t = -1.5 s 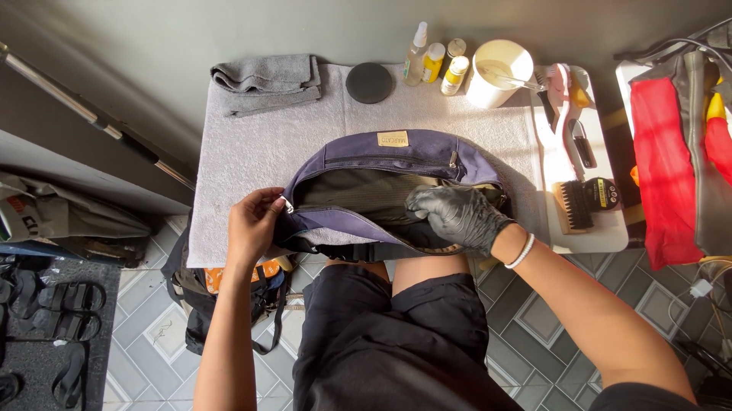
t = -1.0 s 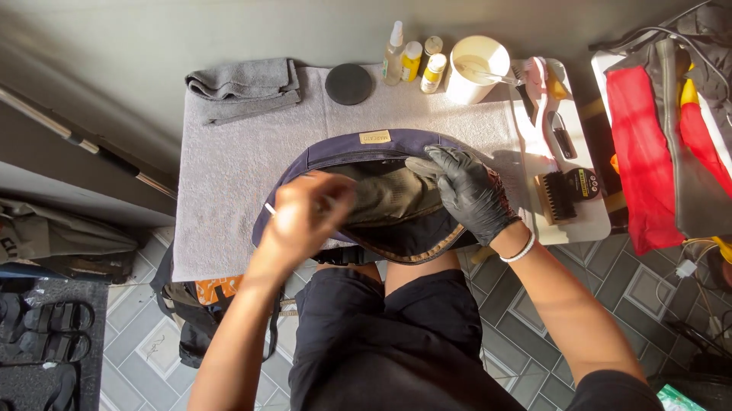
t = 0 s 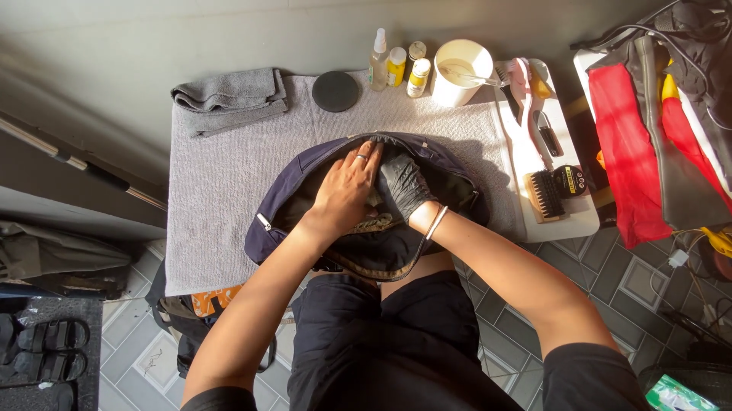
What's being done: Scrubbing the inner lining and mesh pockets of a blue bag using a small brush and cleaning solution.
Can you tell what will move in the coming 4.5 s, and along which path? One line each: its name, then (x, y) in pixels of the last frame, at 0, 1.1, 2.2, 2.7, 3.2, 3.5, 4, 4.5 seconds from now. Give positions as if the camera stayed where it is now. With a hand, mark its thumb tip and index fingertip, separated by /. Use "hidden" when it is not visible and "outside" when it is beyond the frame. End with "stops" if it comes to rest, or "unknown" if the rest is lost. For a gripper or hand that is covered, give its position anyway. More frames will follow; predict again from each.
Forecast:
dark round sponge pad: hidden hidden (385, 180) (378, 211) (372, 204) (369, 201) (364, 196) (377, 193)
left hand: (373, 219)/(379, 146) (401, 203)/(386, 157) (347, 186)/(349, 180) (337, 184)/(342, 180) (333, 227)/(313, 192) (323, 224)/(298, 201) stops
right hand: (379, 169)/(385, 167) (407, 177)/(407, 158) (385, 197)/(380, 184) (386, 224)/(384, 223) (345, 182)/(335, 174) (320, 188)/(317, 185) (374, 209)/(366, 204) (383, 195)/(363, 199)

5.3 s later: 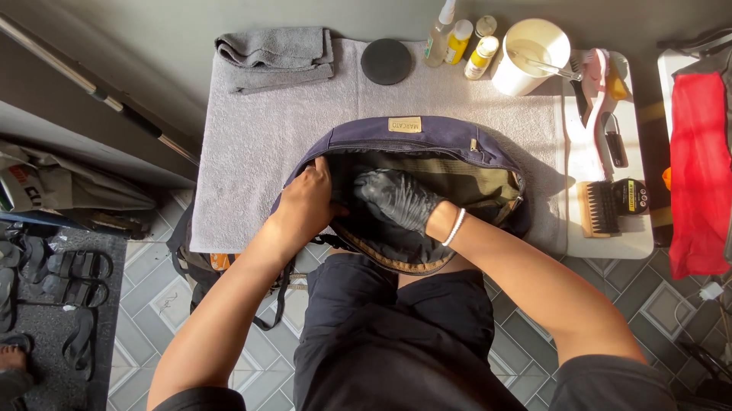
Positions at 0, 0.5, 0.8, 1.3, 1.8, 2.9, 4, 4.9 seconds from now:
dark round sponge pad: (417, 194) (414, 200) (411, 195) (406, 187) (402, 180) (448, 149) (466, 176) (453, 194)
left hand: (343, 215)/(319, 168) (344, 218)/(317, 163) (361, 198)/(344, 168) (369, 208)/(346, 165) (372, 209)/(347, 164) (425, 195)/(418, 144) (422, 188)/(423, 146) (440, 206)/(433, 155)
right hand: (363, 198)/(360, 195) (408, 207)/(413, 208) (403, 189)/(391, 182) (372, 159)/(373, 165) (405, 208)/(405, 202) (447, 163)/(442, 138) (477, 180)/(457, 165) (463, 204)/(460, 202)

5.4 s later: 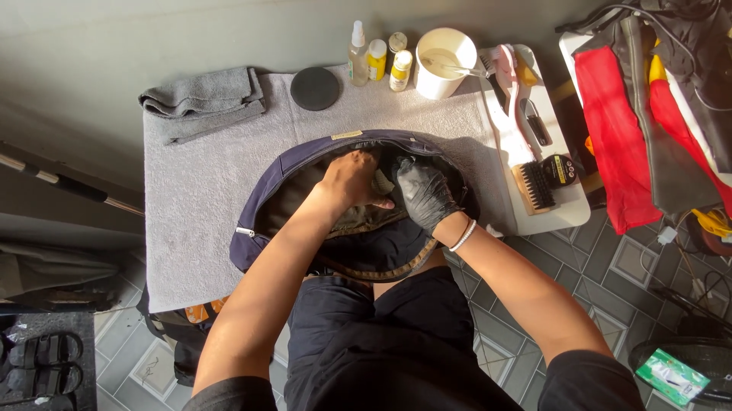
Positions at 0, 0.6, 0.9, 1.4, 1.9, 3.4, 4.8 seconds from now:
dark round sponge pad: (400, 168) (408, 171) (417, 182) (431, 200) (460, 136) stops
small clear toothbrush: (457, 69) (457, 69) (457, 69) (457, 69) (457, 69) (471, 72) (454, 182)
left hand: (390, 212)/(372, 162) (393, 212)/(377, 160) (394, 215)/(380, 167) (393, 211)/(381, 160) (417, 202)/(412, 157) (418, 198)/(401, 166) (421, 197)/(407, 156)
right hand: (403, 181)/(404, 178) (411, 182)/(403, 176) (415, 181)/(416, 180) (420, 205)/(423, 195) (478, 145)/(467, 111) (479, 91)/(482, 73) (458, 208)/(458, 198)

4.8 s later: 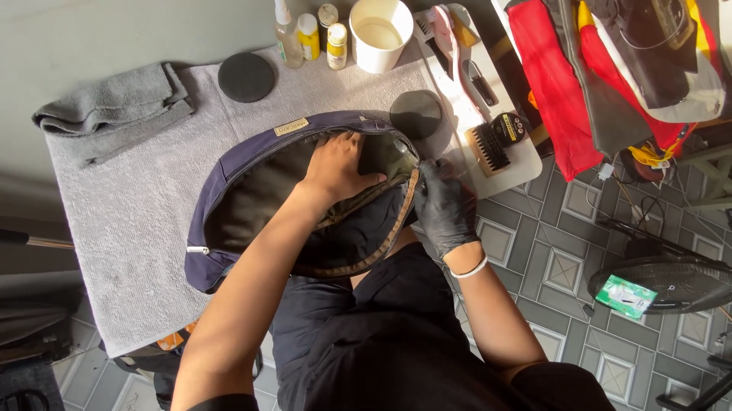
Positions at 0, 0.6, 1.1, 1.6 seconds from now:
right hand: (422, 184)/(420, 174) (416, 174)/(410, 162) (427, 177)/(426, 174) (407, 179)/(403, 165)

